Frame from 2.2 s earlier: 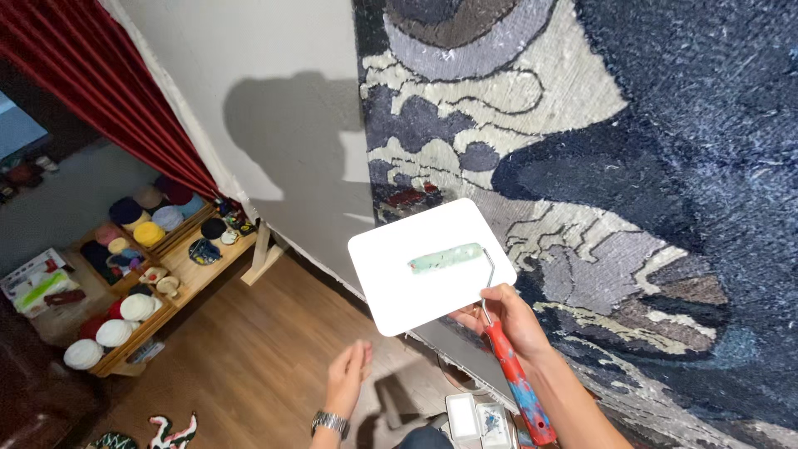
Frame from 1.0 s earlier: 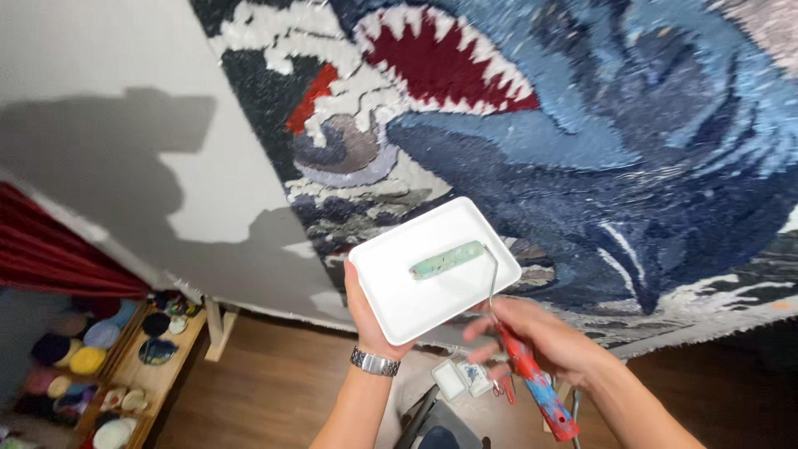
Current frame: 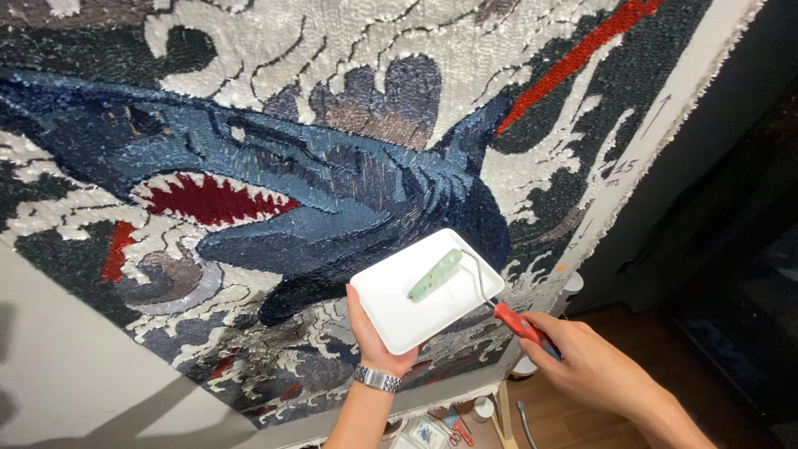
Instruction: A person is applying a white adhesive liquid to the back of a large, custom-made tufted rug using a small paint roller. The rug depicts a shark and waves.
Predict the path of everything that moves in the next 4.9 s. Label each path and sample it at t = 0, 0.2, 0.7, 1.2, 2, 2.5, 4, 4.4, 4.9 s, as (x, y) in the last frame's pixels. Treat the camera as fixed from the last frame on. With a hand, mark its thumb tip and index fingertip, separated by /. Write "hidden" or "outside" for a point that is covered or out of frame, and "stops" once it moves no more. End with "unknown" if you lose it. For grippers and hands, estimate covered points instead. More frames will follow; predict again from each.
white rectangular tray: (426, 291) (444, 282) (450, 241) (440, 220) (436, 177) (444, 171) (398, 236) (354, 275) (327, 294)
small paint roller with red handle: (497, 308) (523, 294) (541, 222) (523, 206) (526, 143) (529, 155) (484, 237) (441, 268) (410, 273)
left hand: (349, 286)/(392, 259) (368, 275)/(412, 249) (370, 231)/(422, 206) (352, 212)/(418, 188) (347, 157)/(412, 151) (352, 148)/(420, 145) (303, 230)/(370, 211) (255, 286)/(320, 245) (225, 316)/(287, 263)
right hand: (520, 341)/(533, 354) (549, 328)/(566, 343) (570, 258)/(563, 251) (550, 239)/(546, 223) (546, 172)/(538, 153) (560, 183)/(548, 180) (547, 80)/(563, 24) (405, 17)/outside (402, 106)/(393, 60)

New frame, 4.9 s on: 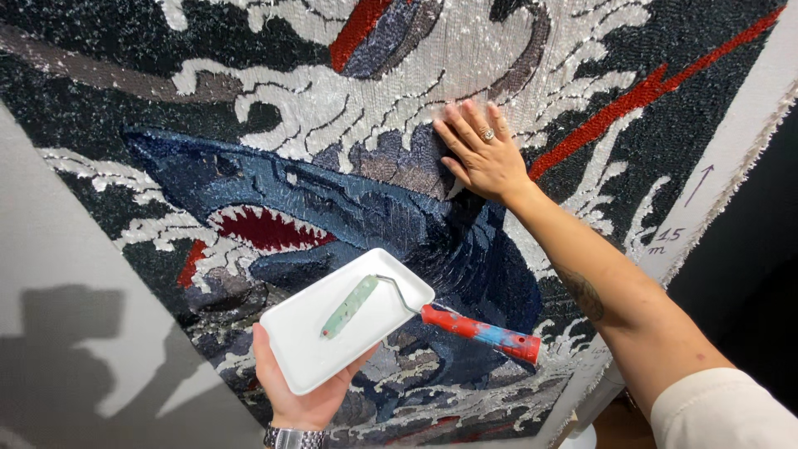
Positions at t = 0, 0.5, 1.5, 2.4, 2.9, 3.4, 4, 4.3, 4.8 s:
white rectangular tray: (345, 321) (339, 334) (254, 353) (237, 272) (275, 227) (333, 205) (342, 204) (353, 209) (340, 208)
small paint roller with red handle: (424, 313) (418, 327) (334, 347) (320, 283) (367, 243) (428, 227) (433, 227) (444, 233) (432, 233)
left hand: (256, 326)/(316, 288) (243, 345)/(308, 303) (140, 368)/(223, 324) (120, 260)/(193, 235) (157, 190)/(242, 196) (225, 171)/(289, 179) (232, 160)/(312, 174) (245, 171)/(330, 177) (224, 171)/(312, 173)
right hand: (439, 159)/(433, 121) (435, 197)/(423, 162) (345, 191)/(329, 142) (371, 113)/(368, 56) (510, 47)/outside outside (436, 90)/(439, 30) (444, 102)/(439, 41) (419, 74)/outside

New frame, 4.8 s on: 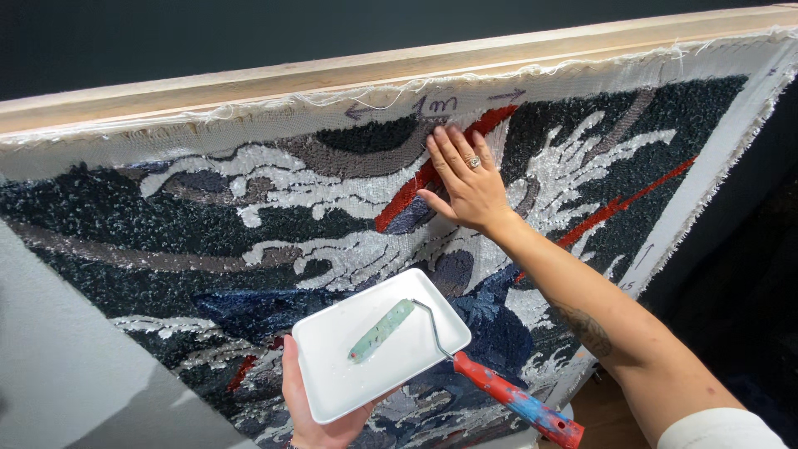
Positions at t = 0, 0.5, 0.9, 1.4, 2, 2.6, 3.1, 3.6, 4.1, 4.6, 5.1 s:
white rectangular tray: (379, 344) (379, 342) (385, 339) (419, 320) (463, 310) (473, 310) (479, 291) (490, 268) (493, 268) (488, 276) (490, 277)
small paint roller with red handle: (456, 360) (457, 359) (465, 360) (500, 344) (547, 330) (577, 306) (585, 285) (594, 237) (581, 253) (572, 277) (573, 279)
left hand: (285, 337)/(345, 308) (283, 336)/(347, 307) (291, 331)/(356, 301) (334, 311)/(392, 286) (383, 302)/(427, 278) (392, 300)/(448, 278) (401, 282)/(453, 261) (416, 244)/(471, 242) (421, 247)/(473, 243) (416, 254)/(466, 251) (417, 256)/(467, 252)
right hand: (416, 195)/(427, 139) (421, 190)/(426, 134) (454, 200)/(458, 148) (520, 357)/(565, 377) (588, 368)/(598, 381) (631, 356)/(633, 345) (637, 323)/(635, 295) (627, 273)/(629, 252) (610, 278)/(608, 300) (608, 286)/(595, 317) (623, 287)/(606, 320)

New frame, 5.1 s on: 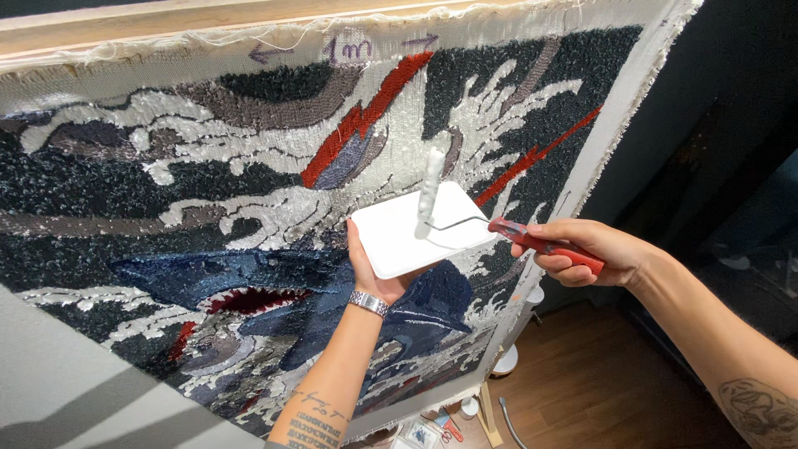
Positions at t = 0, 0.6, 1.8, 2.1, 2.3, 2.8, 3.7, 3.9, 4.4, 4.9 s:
white rectangular tray: (420, 229) (424, 226) (434, 231) (433, 232) (434, 233) (432, 235) (431, 241) (431, 239) (431, 246) (432, 249)
small paint roller with red handle: (491, 224) (489, 205) (482, 164) (481, 166) (490, 174) (488, 166) (503, 176) (516, 187) (507, 185) (518, 193)
left hand: (349, 213)/(399, 207) (353, 202)/(406, 196) (363, 213)/(411, 212) (364, 212)/(411, 213) (366, 212)/(413, 213) (365, 217)/(411, 216) (359, 227)/(409, 223) (359, 227)/(409, 222) (359, 232)/(408, 227) (362, 236)/(410, 231)
right hand: (531, 228)/(519, 258) (513, 218)/(505, 244) (493, 178)/(488, 203) (491, 183)/(487, 206) (502, 190)/(497, 216) (500, 179)/(496, 202) (515, 188)/(510, 206) (528, 200)/(525, 221) (516, 196)/(513, 213) (527, 208)/(525, 226)

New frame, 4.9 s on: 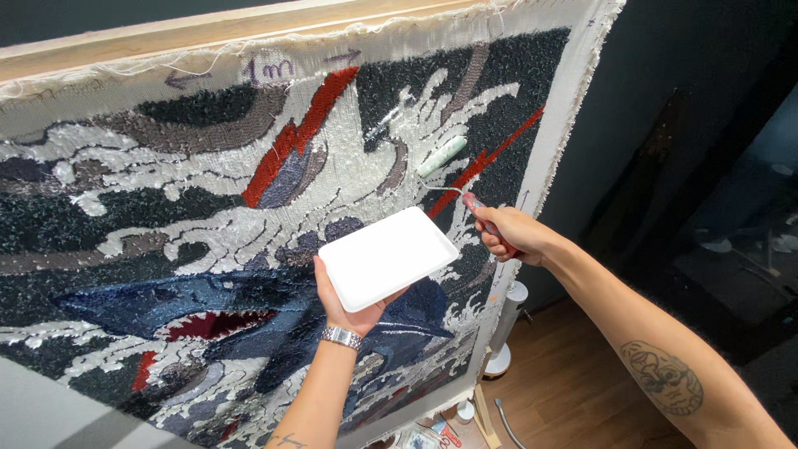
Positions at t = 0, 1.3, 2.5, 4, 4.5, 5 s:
white rectangular tray: (387, 258) (365, 275) (334, 285) (349, 272) (347, 272) (354, 275)
small paint roller with red handle: (468, 197) (446, 240) (424, 188) (471, 149) (436, 136) (431, 135)
left hand: (314, 251)/(364, 242) (288, 269)/(342, 255) (252, 288)/(306, 267) (270, 275)/(326, 251) (269, 276)/(324, 250) (274, 277)/(332, 253)
right hand: (477, 211)/(477, 229) (456, 253)/(459, 270) (435, 205)/(434, 227) (485, 161)/(487, 182) (451, 147)/(455, 164) (446, 148)/(451, 163)

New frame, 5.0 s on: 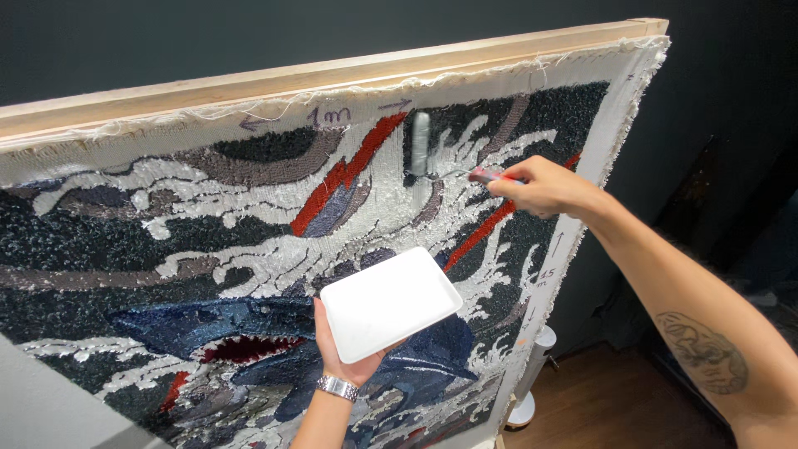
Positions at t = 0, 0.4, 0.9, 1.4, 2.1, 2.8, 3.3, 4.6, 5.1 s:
white rectangular tray: (389, 304) (385, 300) (378, 306) (362, 308) (362, 306) (364, 299) (367, 299) (368, 298) (361, 298)
small paint roller with red handle: (475, 173) (502, 175) (483, 246) (435, 187) (440, 186) (444, 177) (450, 247) (465, 245) (455, 202)
left hand: (313, 302)/(368, 281) (309, 298)/(362, 276) (303, 304)/(355, 282) (285, 307)/(338, 284) (286, 303)/(339, 280) (289, 297)/(341, 276) (289, 288)/(345, 274) (291, 293)/(347, 274) (284, 296)/(338, 273)
right hand: (490, 186)/(492, 201) (518, 188)/(520, 205) (490, 263)/(491, 281) (443, 211)/(444, 230) (445, 208)/(440, 224) (447, 199)/(440, 215) (450, 268)/(444, 263) (469, 262)/(461, 270) (465, 221)/(464, 232)

